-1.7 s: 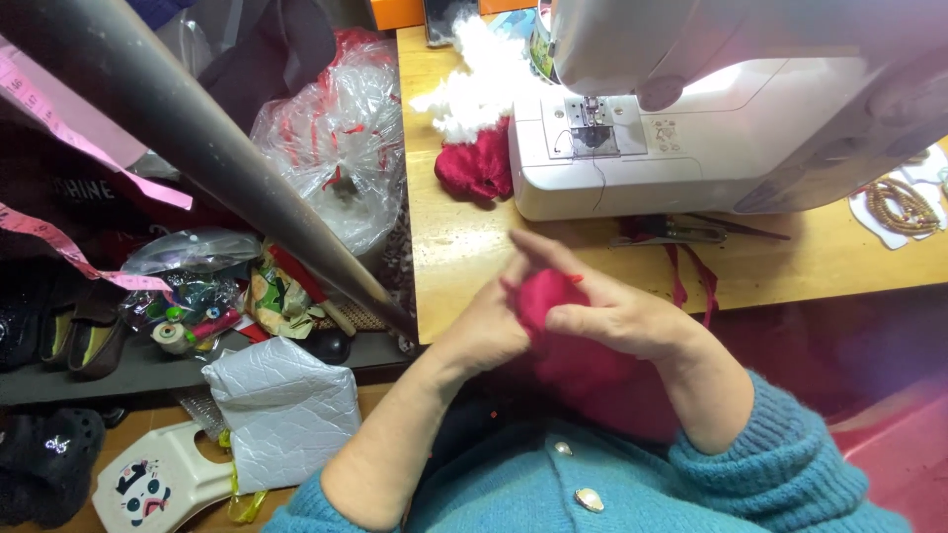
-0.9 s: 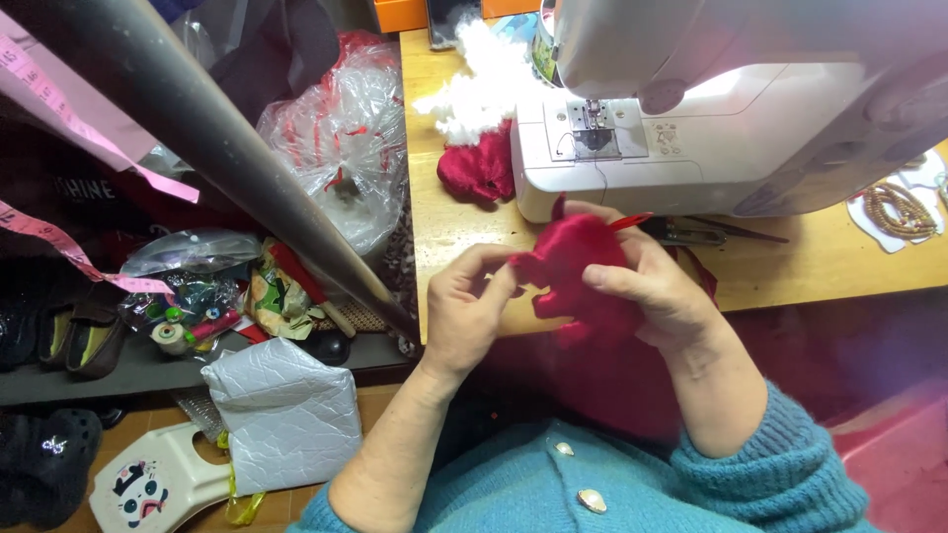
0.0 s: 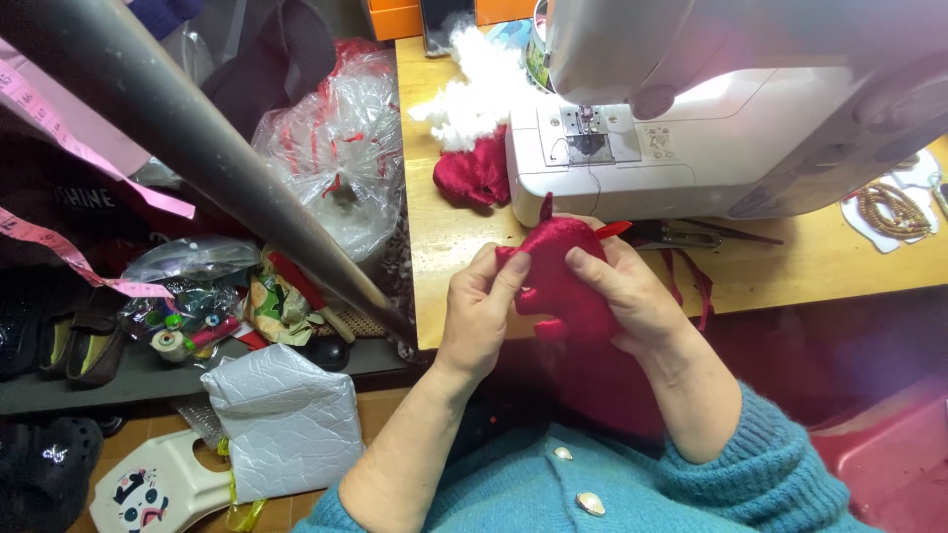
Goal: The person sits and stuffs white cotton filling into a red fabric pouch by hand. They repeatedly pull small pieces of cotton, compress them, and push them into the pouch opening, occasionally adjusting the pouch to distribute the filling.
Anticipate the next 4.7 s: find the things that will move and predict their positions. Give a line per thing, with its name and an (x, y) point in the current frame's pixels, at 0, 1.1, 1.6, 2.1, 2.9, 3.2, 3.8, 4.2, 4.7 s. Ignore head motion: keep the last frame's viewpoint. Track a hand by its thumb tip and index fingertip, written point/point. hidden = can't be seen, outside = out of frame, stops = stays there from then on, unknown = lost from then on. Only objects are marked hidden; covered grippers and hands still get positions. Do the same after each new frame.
red fabric pouch: (566, 277) (539, 232) (558, 243) (557, 264) (514, 245) (522, 257) (589, 262) (572, 262) (574, 238)
large white cotton clump: (471, 95) (471, 95) (471, 95) (482, 84) (456, 132) (470, 122) (460, 127) stops
small white cotton tuft: hidden hidden hidden hidden hidden (449, 183) (504, 282) (512, 275) (561, 266)
left hand: (524, 255)/(540, 267) (554, 265)/(551, 248) (564, 244)/(558, 220) (466, 121)/(460, 107) (447, 174)/(447, 159) (416, 161)/(404, 150) (495, 309)/(488, 216) (503, 284)/(509, 272) (568, 282)/(550, 237)
right hand: (555, 250)/(542, 228) (545, 252)/(557, 241) (578, 242)/(571, 241) (584, 257)/(569, 253) (489, 208)/(480, 211) (457, 229)/(453, 220) (608, 234)/(596, 232) (593, 241)/(590, 242) (579, 273)/(568, 266)

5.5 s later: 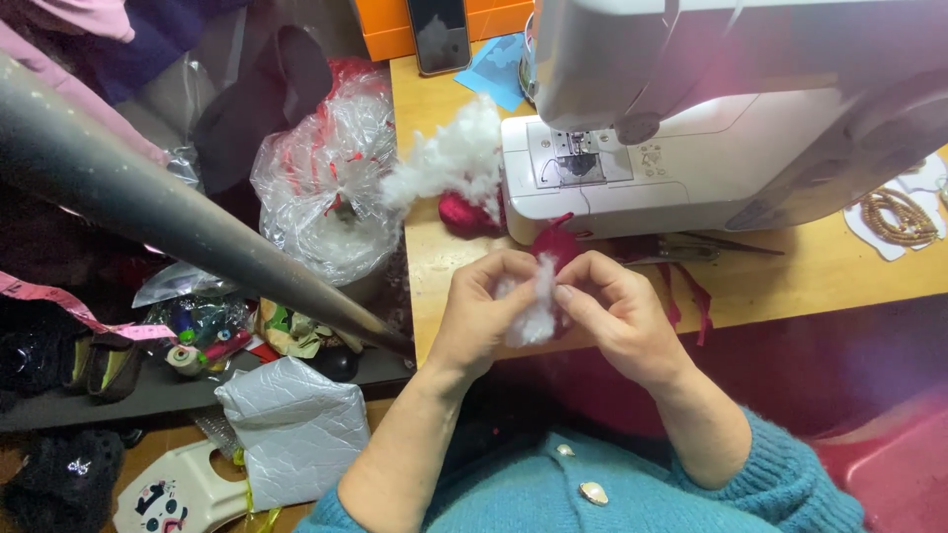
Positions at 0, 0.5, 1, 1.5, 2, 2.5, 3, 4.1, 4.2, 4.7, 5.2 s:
red fabric pouch: (555, 252) (559, 249) (548, 248) (550, 241) (543, 250) (537, 244) (533, 247) (549, 269) (538, 277) (525, 286) (524, 289)
small white cotton tuft: (530, 303) (522, 315) (532, 305) (535, 290) (541, 307) (536, 296) (518, 287) (529, 263) (526, 276) hidden hidden
left hand: (546, 289)/(543, 280) (526, 291)/(519, 249) (537, 293)/(524, 278) (533, 287)/(515, 278) (531, 301)/(517, 266) (528, 288)/(521, 260) (539, 293)/(515, 277) (511, 306)/(543, 275) (523, 294)/(512, 244) (505, 298)/(503, 297) (514, 291)/(532, 280)
right hand: (558, 288)/(551, 292) (547, 289)/(540, 289) (561, 289)/(554, 292) (558, 289)/(550, 284) (555, 301)/(547, 301) (558, 290)/(547, 290) (541, 294)/(534, 299) (554, 274)/(547, 283) (549, 277)/(544, 287) (524, 291)/(520, 297) (536, 276)/(533, 285)

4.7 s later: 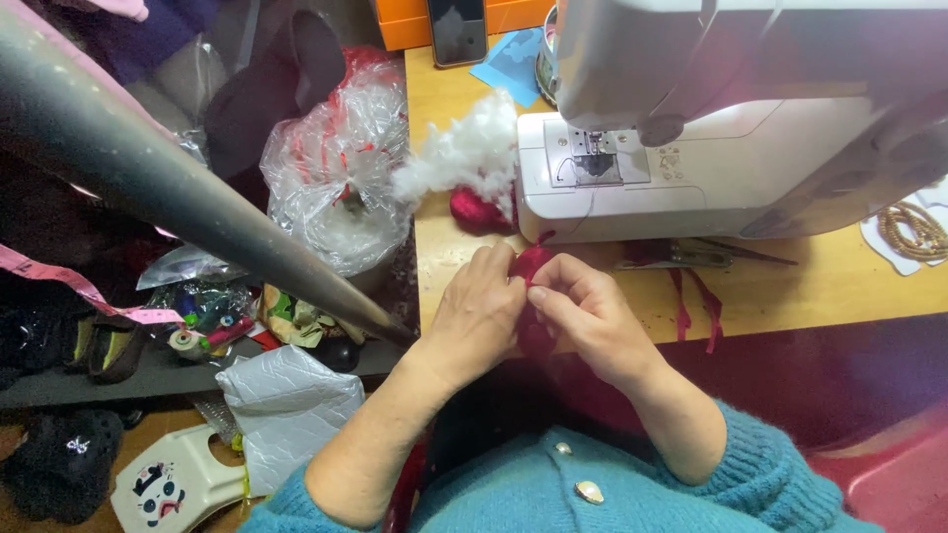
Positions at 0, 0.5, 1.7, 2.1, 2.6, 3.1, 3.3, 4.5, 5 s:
red fabric pouch: (533, 289) (532, 291) (563, 285) (564, 272) (575, 283) (576, 290) (581, 296) (600, 281) (594, 295)
left hand: (512, 300)/(510, 299) (522, 293)/(541, 283) (555, 323)/(569, 286) (526, 271)/(521, 256) (552, 288)/(567, 279) (581, 291)/(565, 282) (598, 326)/(589, 291) (576, 328)/(499, 223) (564, 352)/(532, 220)
right hand: (532, 294)/(527, 300) (545, 279)/(541, 288) (571, 264)/(567, 218) (602, 250)/(588, 195) (606, 254)/(577, 217) (588, 241)/(565, 260) (591, 233)/(572, 250) (599, 316)/(634, 205) (597, 358)/(609, 243)

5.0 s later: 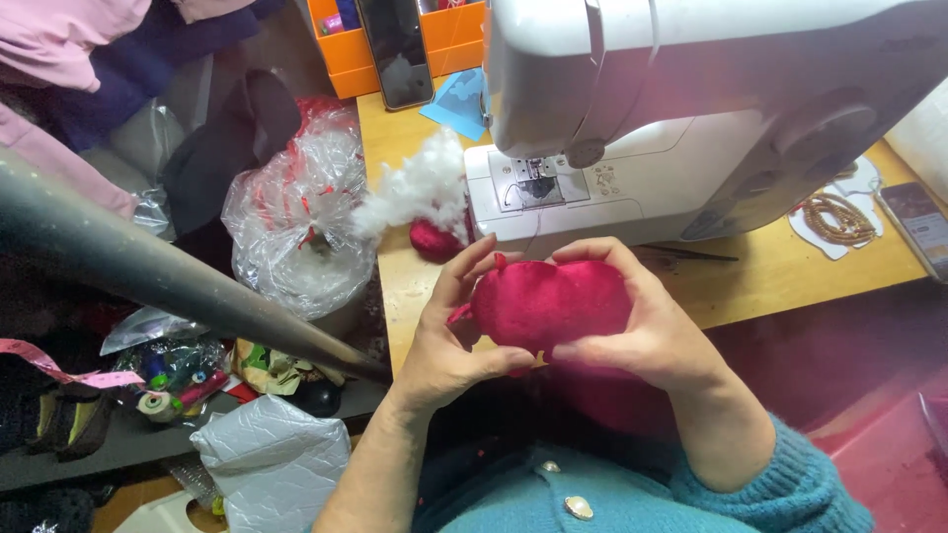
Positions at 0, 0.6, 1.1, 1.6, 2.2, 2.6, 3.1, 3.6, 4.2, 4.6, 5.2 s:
red fabric pouch: (550, 305) (541, 300) (545, 294) (530, 293) (545, 314) (553, 330) (570, 339) (566, 347) (555, 335) (570, 315) (567, 304)
left hand: (527, 363)/(486, 241) (532, 338)/(513, 277) (535, 323)/(518, 266) (533, 315)/(499, 263) (548, 335)/(522, 269) (553, 383)/(547, 282) (558, 402)/(544, 294) (555, 358)/(550, 314) (515, 273)/(520, 296) (501, 304)/(498, 288) (495, 305)/(492, 291)
right hand: (558, 365)/(560, 256) (560, 331)/(557, 269) (623, 261)/(583, 228) (577, 313)/(573, 260) (565, 341)/(571, 266) (579, 347)/(562, 293) (593, 394)/(585, 288) (591, 386)/(566, 335) (562, 368)/(553, 307) (587, 338)/(584, 266) (577, 330)/(578, 270)

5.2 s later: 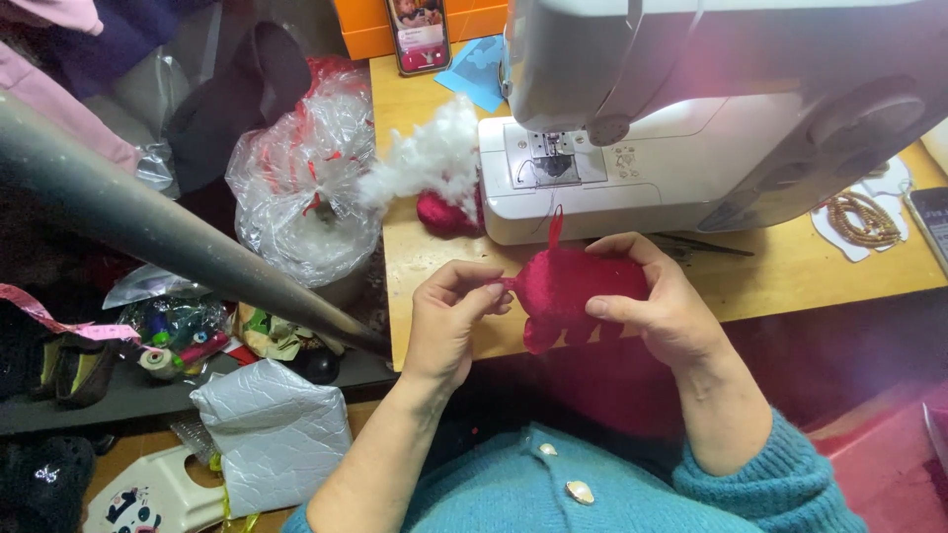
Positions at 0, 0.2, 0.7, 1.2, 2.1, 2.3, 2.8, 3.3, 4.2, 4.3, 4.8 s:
red fabric pouch: (575, 290) (578, 291) (585, 302) (594, 294) (618, 216) (628, 227) (680, 151) (656, 158) stops
red fabric pouch: (447, 213) (447, 213) (447, 213) (447, 213) (447, 213) (447, 213) (447, 213) (447, 213) (450, 243) (476, 258) (602, 256)
large white cotton clump: (428, 160) (428, 160) (428, 160) (428, 160) (428, 160) (428, 160) (428, 160) (424, 167) (386, 210) (394, 206) (474, 228)
left hand: (500, 286)/(498, 271) (489, 281)/(489, 258) (491, 275)/(486, 257) (480, 266)/(482, 252) (456, 231)/(435, 193) (455, 231)/(433, 189) (467, 234)/(448, 202) (454, 200)/(417, 164) (387, 223)/(363, 199) (389, 205)/(362, 184) (480, 219)/(425, 148)
right hand: (583, 317)/(588, 256) (584, 316)/(591, 255) (594, 321)/(597, 263) (610, 313)/(611, 263) (652, 208)/(650, 163) (661, 211)/(660, 168) (684, 171)/(748, 174) (642, 205)/(687, 192) (476, 281)/(467, 274) (507, 295)/(493, 284) (638, 301)/(643, 287)

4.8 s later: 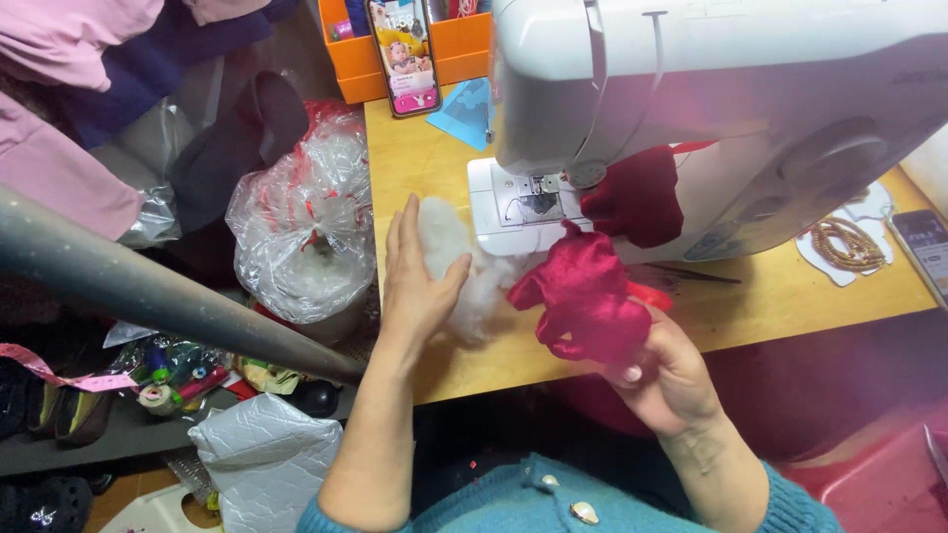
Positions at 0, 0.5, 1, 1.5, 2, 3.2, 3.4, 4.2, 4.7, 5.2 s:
red fabric pouch: (582, 296) (582, 296) (536, 319) (561, 321) (559, 309) (585, 318) (616, 343) (574, 284) (588, 275) (598, 252)
large white cotton clump: (462, 266) (433, 271) (433, 271) (433, 271) (433, 271) (392, 310) (473, 339) (530, 373) (539, 370) (559, 341)
left hand: (467, 258)/(413, 192) (513, 310)/(502, 273) (529, 323)/(524, 322) (562, 339)/(565, 336) (575, 345)/(574, 345) (400, 297)/(394, 261) (429, 342)/(438, 297) (551, 343)/(544, 263) (577, 343)/(573, 312) (568, 318)/(573, 298)
right hand: (621, 335)/(625, 322) (622, 333)/(622, 330) (625, 339)/(635, 326) (568, 349)/(564, 359) (580, 336)/(568, 330) (621, 315)/(610, 316) (659, 351)/(657, 362) (593, 312)/(587, 310) (583, 317)/(577, 318) (584, 305)/(574, 307)

